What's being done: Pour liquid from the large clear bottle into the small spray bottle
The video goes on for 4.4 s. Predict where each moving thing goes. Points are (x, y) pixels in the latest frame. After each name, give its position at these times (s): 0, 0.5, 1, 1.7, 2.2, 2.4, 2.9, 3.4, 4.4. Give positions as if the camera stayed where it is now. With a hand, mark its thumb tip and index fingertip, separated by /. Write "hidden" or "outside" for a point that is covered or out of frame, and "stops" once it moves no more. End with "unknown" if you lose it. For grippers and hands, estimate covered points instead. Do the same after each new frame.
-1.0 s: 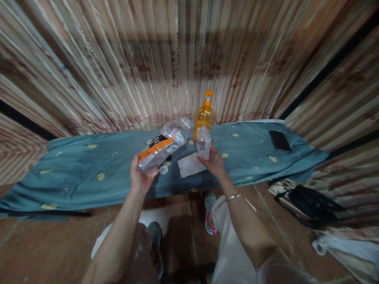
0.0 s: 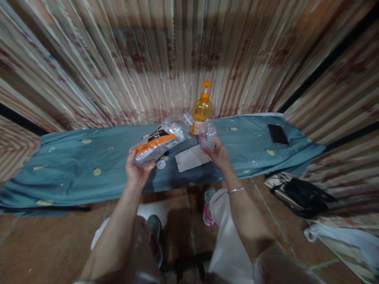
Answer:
large clear bottle with orange label: (160, 142) (160, 143) (157, 143) (150, 139) (149, 137) (147, 136) (146, 137) (144, 137) (141, 137)
small clear spray bottle: (208, 136) (200, 138) (200, 139) (198, 140) (198, 140) (198, 140) (197, 141) stops
left hand: (136, 145)/(143, 145) (137, 147)/(139, 147) (134, 147)/(136, 146) (126, 144)/(127, 145) (128, 148)/(123, 145) (128, 148)/(121, 142) (126, 147)/(120, 142) (124, 145)/(118, 142) (121, 146)/(121, 146)

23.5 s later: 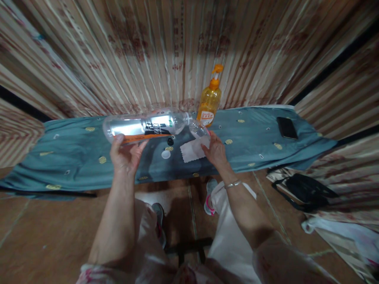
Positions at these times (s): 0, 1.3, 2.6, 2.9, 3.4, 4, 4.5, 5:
left hand: (125, 134)/(124, 132) (126, 134)/(123, 125) stops

